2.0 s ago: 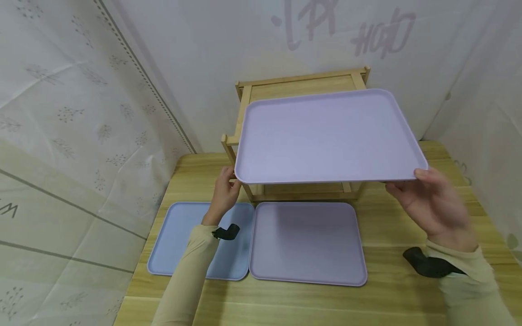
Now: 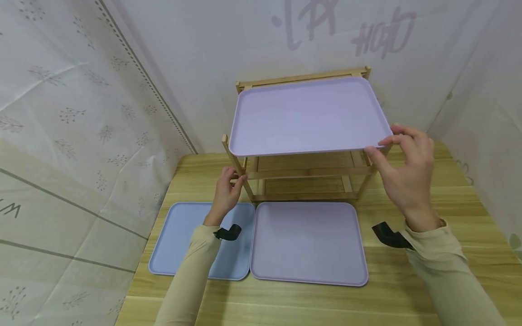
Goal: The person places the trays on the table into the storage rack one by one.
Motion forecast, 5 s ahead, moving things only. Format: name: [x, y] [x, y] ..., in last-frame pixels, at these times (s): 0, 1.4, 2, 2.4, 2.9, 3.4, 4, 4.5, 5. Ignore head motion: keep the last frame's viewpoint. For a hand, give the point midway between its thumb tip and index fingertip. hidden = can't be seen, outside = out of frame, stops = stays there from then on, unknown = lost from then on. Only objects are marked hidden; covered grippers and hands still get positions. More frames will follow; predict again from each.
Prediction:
purple plastic tray: [307, 116] [303, 100] stops
right hand: [372, 150] [359, 127] [361, 124] [392, 122] [405, 154] [361, 215] [357, 260] [356, 270] [357, 270]

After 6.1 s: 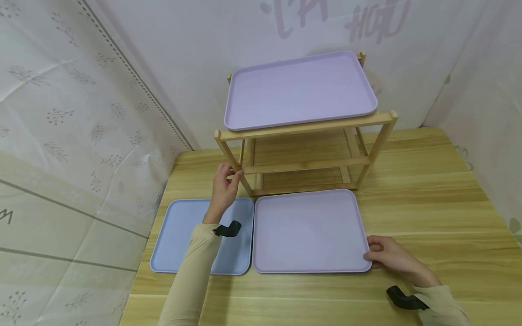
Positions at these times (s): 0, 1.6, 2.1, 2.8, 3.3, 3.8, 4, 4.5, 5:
purple plastic tray: [310, 232] [311, 230] [315, 227] [320, 224] [321, 216] [319, 209] [317, 205] [313, 192] [310, 179]

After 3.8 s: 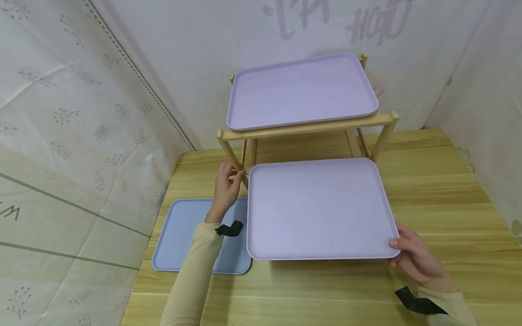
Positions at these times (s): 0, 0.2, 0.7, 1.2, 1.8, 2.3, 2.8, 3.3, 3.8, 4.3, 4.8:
purple plastic tray: [320, 208] [318, 204] [314, 192] [311, 179] [308, 167] [307, 159] [307, 155] [308, 155] [306, 152] [304, 146] [303, 141]
right hand: [379, 235] [376, 230] [370, 220] [364, 205] [360, 190] [360, 179] [364, 172] [356, 188] [353, 181] [349, 173] [345, 164]

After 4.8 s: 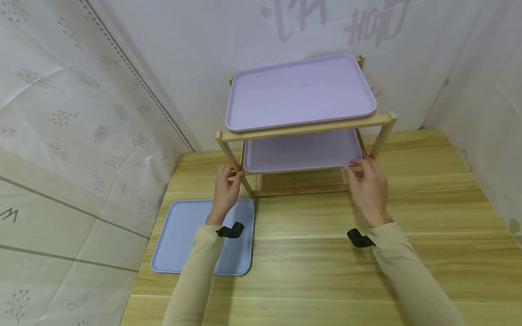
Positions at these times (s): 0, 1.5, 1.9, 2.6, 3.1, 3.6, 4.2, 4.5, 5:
left hand: [236, 170] [235, 170] [236, 170] [236, 170] [236, 170] [220, 187] [149, 241] [139, 255] [142, 259]
right hand: [344, 164] [341, 157] [346, 157] [371, 153] [366, 158] stops

